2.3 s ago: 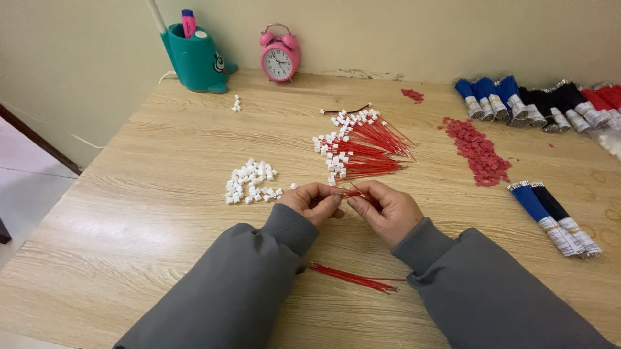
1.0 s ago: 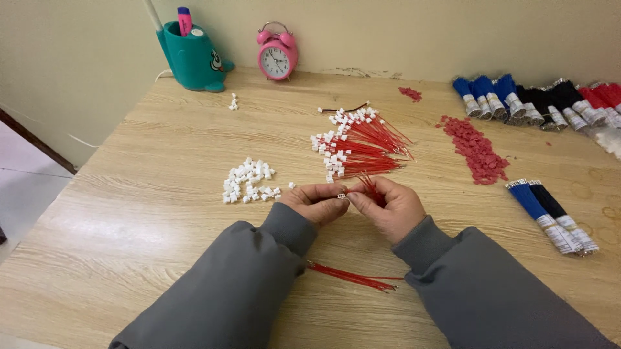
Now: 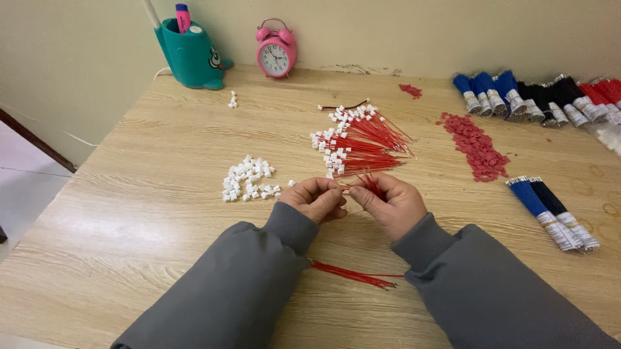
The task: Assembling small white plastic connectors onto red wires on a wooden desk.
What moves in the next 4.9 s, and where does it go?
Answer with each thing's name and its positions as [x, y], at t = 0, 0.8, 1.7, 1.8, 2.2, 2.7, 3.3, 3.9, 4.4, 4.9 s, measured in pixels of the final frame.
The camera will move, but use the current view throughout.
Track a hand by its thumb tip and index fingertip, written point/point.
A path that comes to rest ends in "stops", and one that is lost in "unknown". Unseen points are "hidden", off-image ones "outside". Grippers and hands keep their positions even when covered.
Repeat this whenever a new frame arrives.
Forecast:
bunch of red wires: [370, 185] [368, 186] [366, 190] [364, 191] [360, 183] [374, 171] [353, 188] [349, 193] [362, 192] [368, 191]
small white connector: [291, 182] [291, 182] [291, 182] [291, 182] [291, 182] [291, 182] hidden hidden [338, 194] [331, 191]
left hand: [340, 191]/[340, 189] [329, 189]/[336, 181] [336, 192]/[339, 185] [337, 194]/[341, 186] [335, 189]/[336, 181] [279, 197]/[278, 180] [315, 192]/[310, 179] [337, 192]/[336, 187] [337, 192]/[337, 189] [331, 191]/[332, 177]
right hand: [351, 189]/[354, 187] [350, 194]/[352, 190] [352, 196]/[355, 193] [350, 199]/[353, 196] [355, 184]/[357, 187] [374, 175]/[369, 172] [349, 190]/[347, 197] [346, 197]/[344, 203] [344, 197]/[346, 191] [350, 196]/[350, 191]

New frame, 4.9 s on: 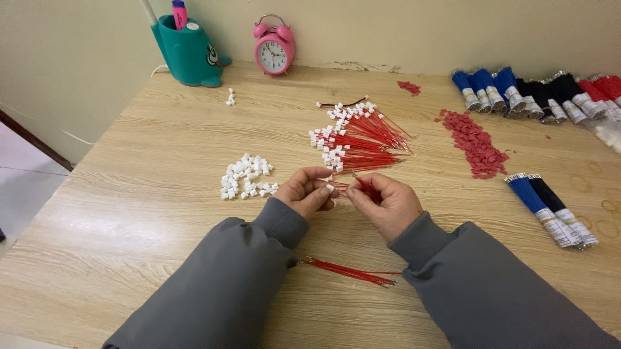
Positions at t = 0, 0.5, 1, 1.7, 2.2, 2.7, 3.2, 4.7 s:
bunch of red wires: [367, 188] [365, 190] [362, 190] [388, 166] [366, 171] [355, 179] [344, 189] [360, 189]
small white connector: [330, 188] [333, 190] [335, 192] [322, 201] stops
left hand: [329, 189]/[330, 174] [328, 189]/[335, 182] [331, 190]/[336, 183] [320, 191]/[329, 172] [274, 198]/[275, 181] [286, 186]/[282, 181] [334, 190]/[335, 184] [329, 186]/[332, 182]
right hand: [348, 193]/[349, 188] [347, 195]/[348, 188] [348, 197]/[349, 191] [380, 166]/[373, 165] [368, 176]/[364, 178] [354, 180]/[352, 182] [349, 193]/[346, 197] [346, 196]/[349, 193]

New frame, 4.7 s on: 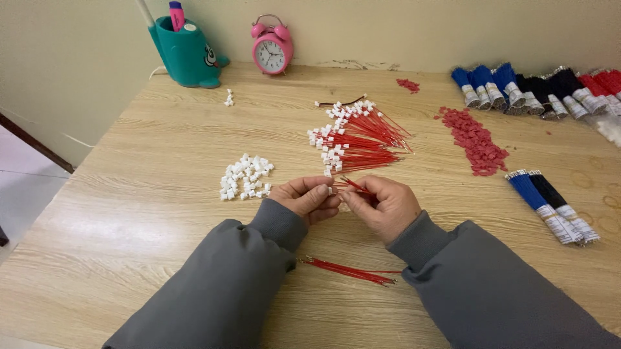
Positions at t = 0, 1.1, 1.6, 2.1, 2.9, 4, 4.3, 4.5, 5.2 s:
bunch of red wires: [359, 189] [355, 183] [364, 168] [363, 173] [367, 174] [353, 191] [368, 175] [367, 176] [374, 175]
small white connector: [321, 201] [321, 201] [321, 201] [327, 188] [336, 166] hidden hidden hidden hidden
left hand: [328, 186]/[331, 182] [310, 180]/[308, 166] [278, 198]/[275, 192] [356, 214]/[351, 203] [336, 172]/[339, 163] [332, 164]/[334, 159] [353, 181]/[353, 173] [353, 182]/[351, 176] [343, 177]/[349, 169]
right hand: [345, 196]/[348, 193] [351, 183]/[349, 182] [361, 176]/[356, 172] [362, 175]/[355, 178] [371, 178]/[366, 181] [351, 188]/[348, 190] [368, 178]/[366, 181] [364, 179]/[364, 188] [363, 176]/[362, 176]

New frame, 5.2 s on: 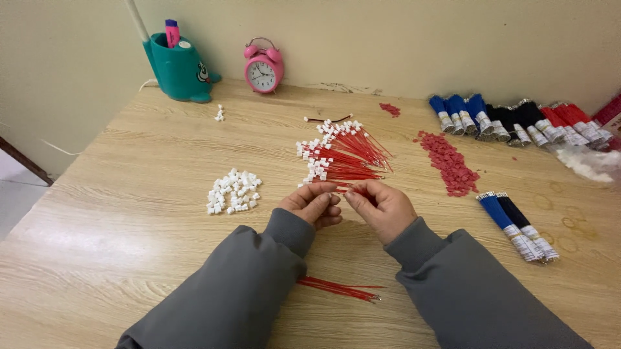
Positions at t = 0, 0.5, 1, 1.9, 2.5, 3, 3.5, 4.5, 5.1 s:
bunch of red wires: [357, 193] [361, 194] [361, 196] [360, 200] [350, 198] [360, 183] [343, 197] [347, 198] [350, 201]
small white connector: [333, 193] [332, 193] [328, 193] [338, 198] [337, 200] [321, 208] stops
left hand: [328, 194]/[334, 187] [334, 196]/[333, 187] [325, 195]/[332, 184] [331, 199]/[334, 191] [336, 204]/[337, 194] [260, 201]/[252, 191] [286, 197]/[282, 190] [326, 202]/[328, 195] [320, 201]/[325, 191]
right hand: [347, 194]/[346, 194] [348, 194]/[347, 195] [347, 196]/[346, 196] [348, 202]/[346, 203] [346, 204]/[345, 202] [359, 185]/[352, 182] [342, 200]/[342, 198] [340, 203]/[340, 199] [341, 207]/[341, 202]

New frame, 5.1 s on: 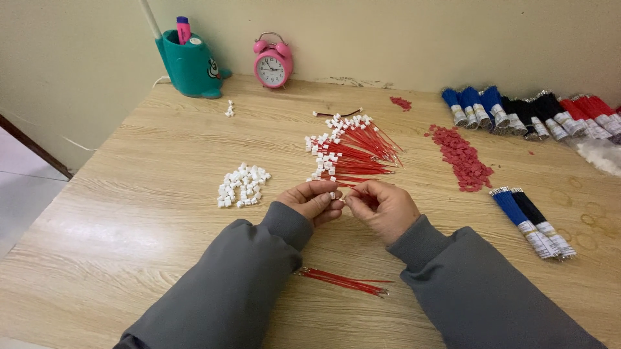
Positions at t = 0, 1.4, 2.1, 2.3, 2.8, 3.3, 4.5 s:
left hand: [329, 196]/[334, 186] [338, 202]/[340, 194] [258, 208]/[260, 195] [262, 202]/[261, 198] [327, 190]/[325, 184] [328, 195]/[333, 188] [328, 191]/[330, 181]

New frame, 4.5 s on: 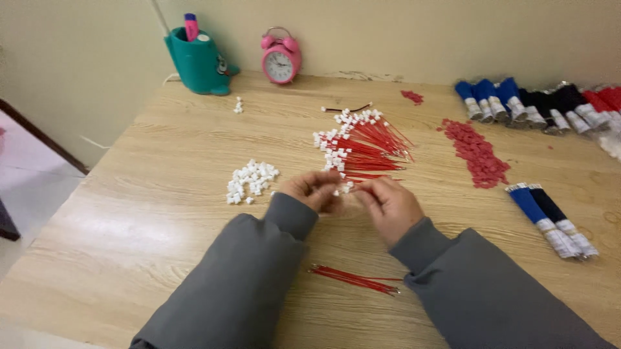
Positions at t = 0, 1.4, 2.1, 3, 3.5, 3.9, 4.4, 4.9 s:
bunch of red wires: [361, 190] [362, 189] [362, 192] [364, 197] [361, 192] [370, 176] [368, 179] [366, 182]
left hand: [336, 188]/[338, 177] [335, 189]/[341, 181] [334, 188]/[341, 185] [337, 192]/[344, 188] [340, 190]/[344, 187] [283, 177]/[285, 156] [261, 180]/[265, 168] [284, 189]/[283, 186]
right hand: [359, 192]/[357, 189] [357, 191]/[355, 190] [356, 198]/[359, 204] [354, 200]/[359, 206] [355, 192]/[354, 195] [373, 181]/[371, 179] [369, 182]/[365, 184] [366, 185]/[361, 182]

